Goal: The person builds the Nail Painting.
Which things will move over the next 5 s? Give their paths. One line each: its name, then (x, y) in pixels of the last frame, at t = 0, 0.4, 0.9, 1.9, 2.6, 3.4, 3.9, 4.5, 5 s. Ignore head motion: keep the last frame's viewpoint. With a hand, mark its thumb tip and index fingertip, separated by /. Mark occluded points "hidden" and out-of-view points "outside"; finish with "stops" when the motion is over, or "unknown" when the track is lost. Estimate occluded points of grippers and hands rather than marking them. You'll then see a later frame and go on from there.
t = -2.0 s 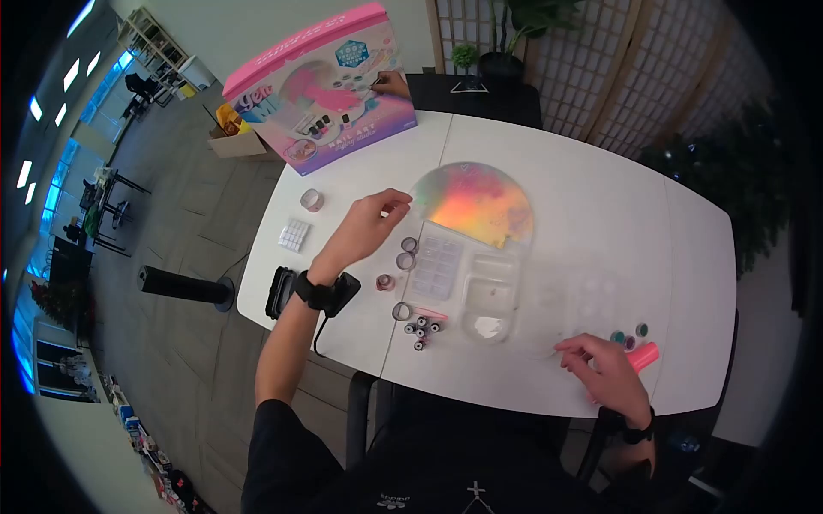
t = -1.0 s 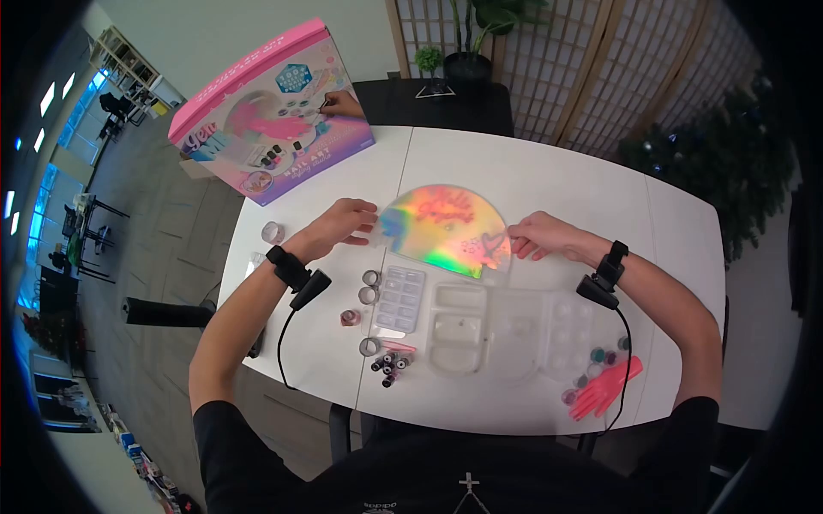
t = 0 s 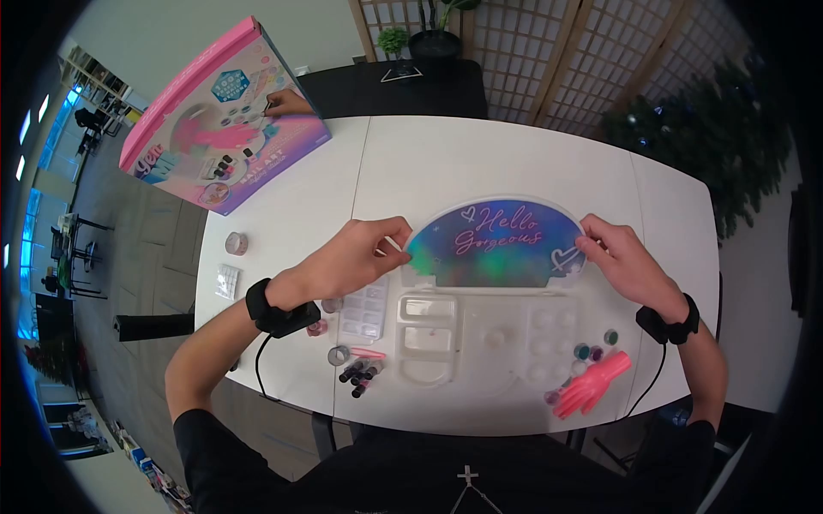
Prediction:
holographic semicircular backdrop panel: (495, 243) (500, 263) (501, 275) (495, 297) (481, 300) stops
thin pink manicure sticks: (368, 353) (368, 353) (368, 353) (368, 353) (368, 353) (368, 353) (368, 355) (406, 344) (418, 319)
left hand: (404, 258)/(406, 251) (414, 271)/(417, 266) (413, 284)/(416, 277) (408, 300)/(412, 295) (386, 302)/(383, 291) (352, 348)/(346, 345) (349, 349)/(343, 345) (377, 345)/(377, 335) (392, 321)/(387, 314)
right hand: (577, 240)/(587, 246) (583, 264)/(587, 264) (583, 281)/(576, 270) (574, 304)/(571, 292) (573, 299)/(568, 270) (546, 367)/(536, 339) (510, 374)/(494, 352) (431, 363)/(442, 343) (462, 325)/(461, 317)

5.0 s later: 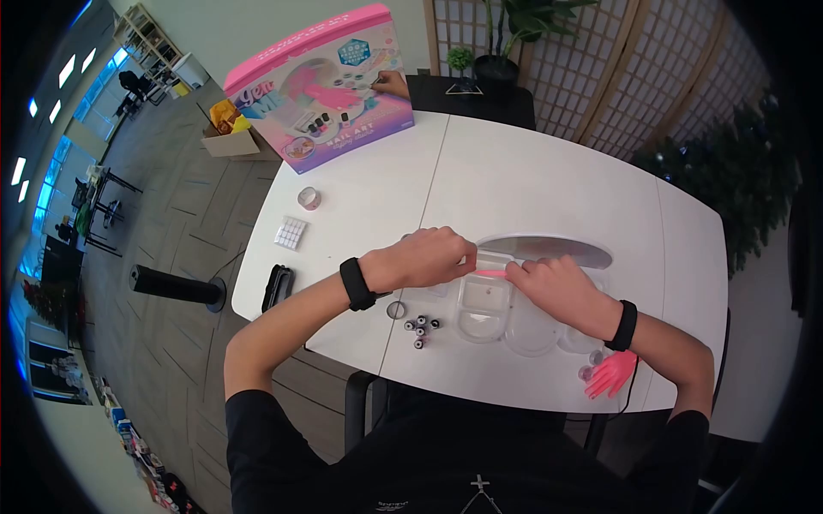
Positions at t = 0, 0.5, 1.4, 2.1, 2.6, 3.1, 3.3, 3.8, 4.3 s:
clear compartment case of artificial nails: (435, 290) (435, 290) (435, 290) (435, 290) (432, 274) (482, 227) (497, 232) (502, 251) (500, 252)
left hand: (468, 272)/(461, 268) (475, 268)/(449, 249) (478, 267)/(466, 238) (446, 254)/(437, 227) (453, 252)/(432, 219) (492, 234)/(461, 187) (505, 244)/(477, 191) (476, 243)/(468, 239) (476, 248)/(468, 244)
right hand: (525, 282)/(526, 275) (518, 273)/(511, 261) (522, 284)/(506, 270) (521, 279)/(506, 270) (528, 281)/(522, 273) (492, 269)/(501, 270) (495, 263)/(501, 267) (514, 266)/(517, 272) (515, 266)/(522, 277)

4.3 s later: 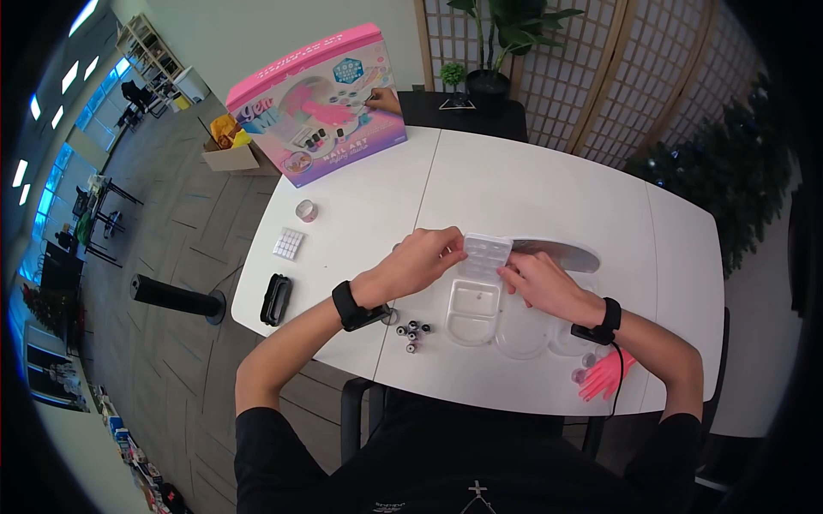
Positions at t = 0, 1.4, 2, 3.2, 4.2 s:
blue patterned nail foil roll: (390, 316) (390, 316) (390, 316) (402, 342) (485, 385)
left hand: (464, 254)/(456, 251) (464, 259)/(453, 256) (432, 250)/(433, 241) (396, 360)/(394, 350) (480, 403)/(481, 395)
right hand: (502, 270)/(510, 281) (506, 266)/(509, 274) (519, 284)/(526, 287) (489, 385)/(478, 383) (497, 384)/(490, 390)

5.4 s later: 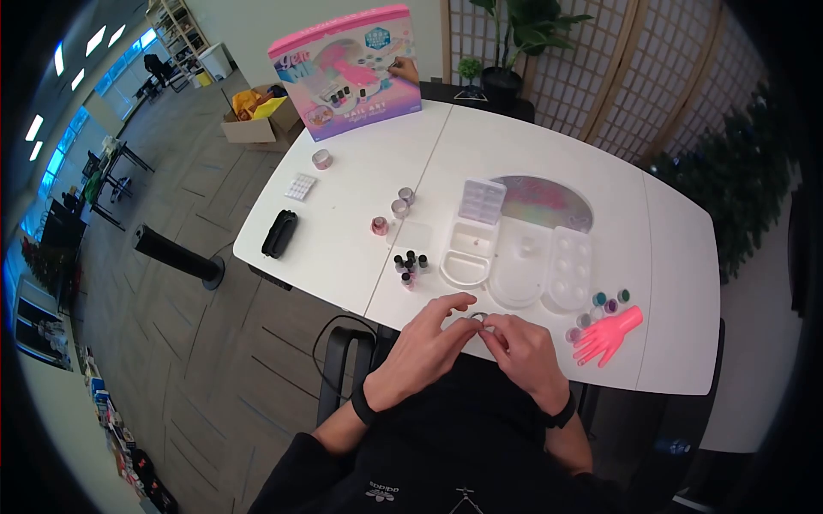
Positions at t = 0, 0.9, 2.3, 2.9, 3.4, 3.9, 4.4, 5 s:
left hand: (467, 336)/(477, 322) (471, 329)/(472, 307) (484, 344)/(478, 336) (479, 341)/(479, 332) (470, 333)/(476, 318) (473, 331)/(479, 329) (476, 333)/(476, 325) (474, 326)/(473, 324)
right hand: (482, 334)/(489, 324) (484, 335)/(492, 328) (490, 329)/(495, 334) (495, 323)/(491, 325) (489, 324)/(488, 319) (483, 333)/(488, 329) (490, 326)/(485, 321) (489, 324)/(493, 312)

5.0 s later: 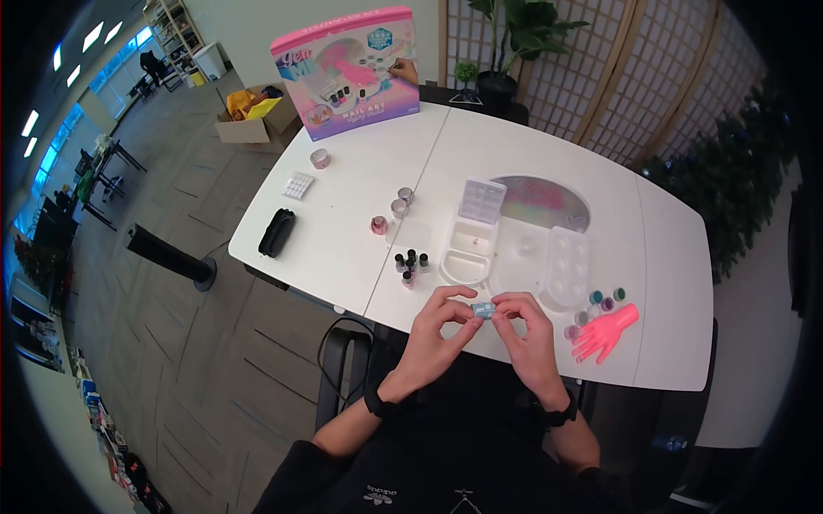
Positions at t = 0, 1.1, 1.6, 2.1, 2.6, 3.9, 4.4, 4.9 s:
blue patterned nail foil roll: (482, 310) (468, 239) (458, 241) stops
pink patterned nail foil roll: (379, 225) (379, 225) (379, 225) (379, 225) (379, 225) (376, 224) (454, 301) (478, 325)
left hand: (477, 323)/(476, 321) (474, 315)/(479, 297) (468, 313)/(477, 297) (463, 315)/(474, 299) (366, 237)/(378, 232) (373, 235)/(368, 229) (446, 316)/(449, 308) (466, 339)/(471, 330)
right hand: (492, 320)/(496, 308) (471, 243)/(475, 235) (464, 243)/(469, 244) (465, 239)/(470, 239) (469, 237)/(470, 238) (496, 261)/(495, 255) (464, 339)/(471, 320) (476, 343)/(489, 333)

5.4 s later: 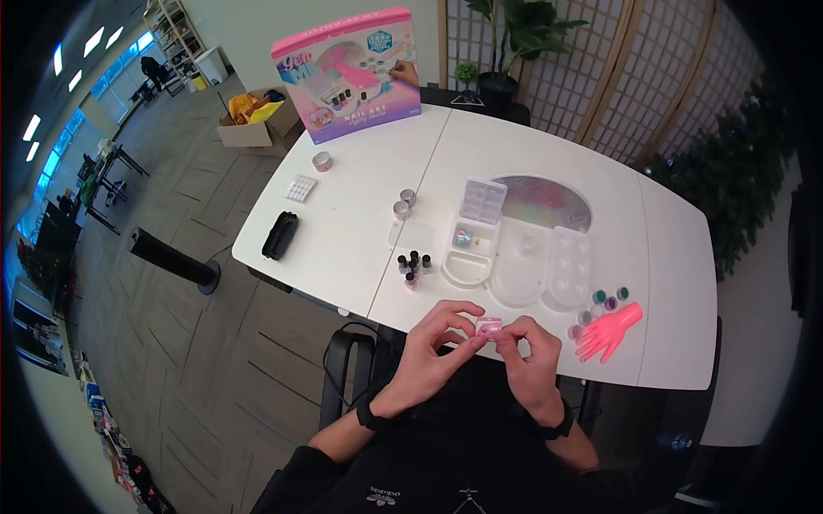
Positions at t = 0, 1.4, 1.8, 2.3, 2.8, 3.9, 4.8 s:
pink patterned nail foil roll: (489, 328) (491, 326) (484, 325) (491, 332) (482, 330) (511, 256) (473, 229)
left hand: (478, 339)/(477, 335) (480, 348)/(480, 326) (474, 339)/(470, 331) (484, 348)/(477, 339) (473, 343)/(470, 339) (449, 258)/(457, 244) (455, 259)/(458, 250)
right hand: (488, 333)/(498, 332) (519, 327)/(494, 322) (493, 346)/(487, 328) (490, 338)/(495, 336) (487, 351)/(488, 331) (520, 260)/(518, 258) (475, 228)/(481, 233)

